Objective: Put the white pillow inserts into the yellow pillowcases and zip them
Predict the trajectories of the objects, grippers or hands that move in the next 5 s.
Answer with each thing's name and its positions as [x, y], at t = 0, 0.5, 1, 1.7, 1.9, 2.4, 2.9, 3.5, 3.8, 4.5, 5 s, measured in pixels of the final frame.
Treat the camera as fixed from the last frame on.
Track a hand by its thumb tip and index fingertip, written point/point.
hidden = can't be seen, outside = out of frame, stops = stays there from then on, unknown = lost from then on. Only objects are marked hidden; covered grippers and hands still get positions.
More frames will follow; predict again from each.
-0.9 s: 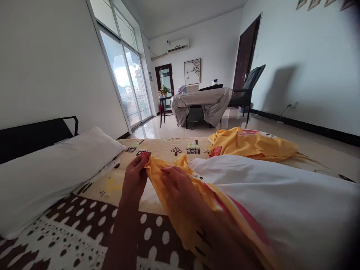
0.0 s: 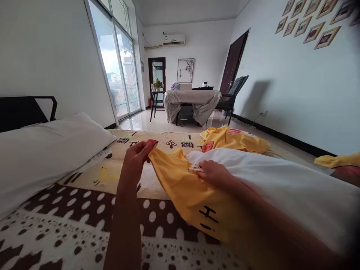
yellow pillowcase with "Hi" print: [205, 202] [205, 199] [211, 200] [216, 205] [215, 205] [215, 206] [216, 210] [219, 211] [220, 204] [219, 207] [219, 210]
left hand: [155, 143]/[155, 146] [160, 155]/[155, 171] [168, 152]/[164, 156] [182, 152]/[183, 140] [184, 159]/[178, 135] [179, 165]/[179, 162] [180, 165]/[178, 163] [182, 162]/[177, 163] [167, 147]/[162, 138] [178, 152]/[179, 154] [185, 156]/[189, 157]
right hand: [197, 171]/[200, 172] [204, 164]/[206, 165] [194, 157]/[192, 156] [184, 152]/[185, 158] [184, 155]/[189, 163] [191, 164]/[183, 157] [184, 162]/[188, 168] [180, 165]/[187, 172] [188, 152]/[191, 156] [191, 158]/[182, 159] [185, 154]/[189, 153]

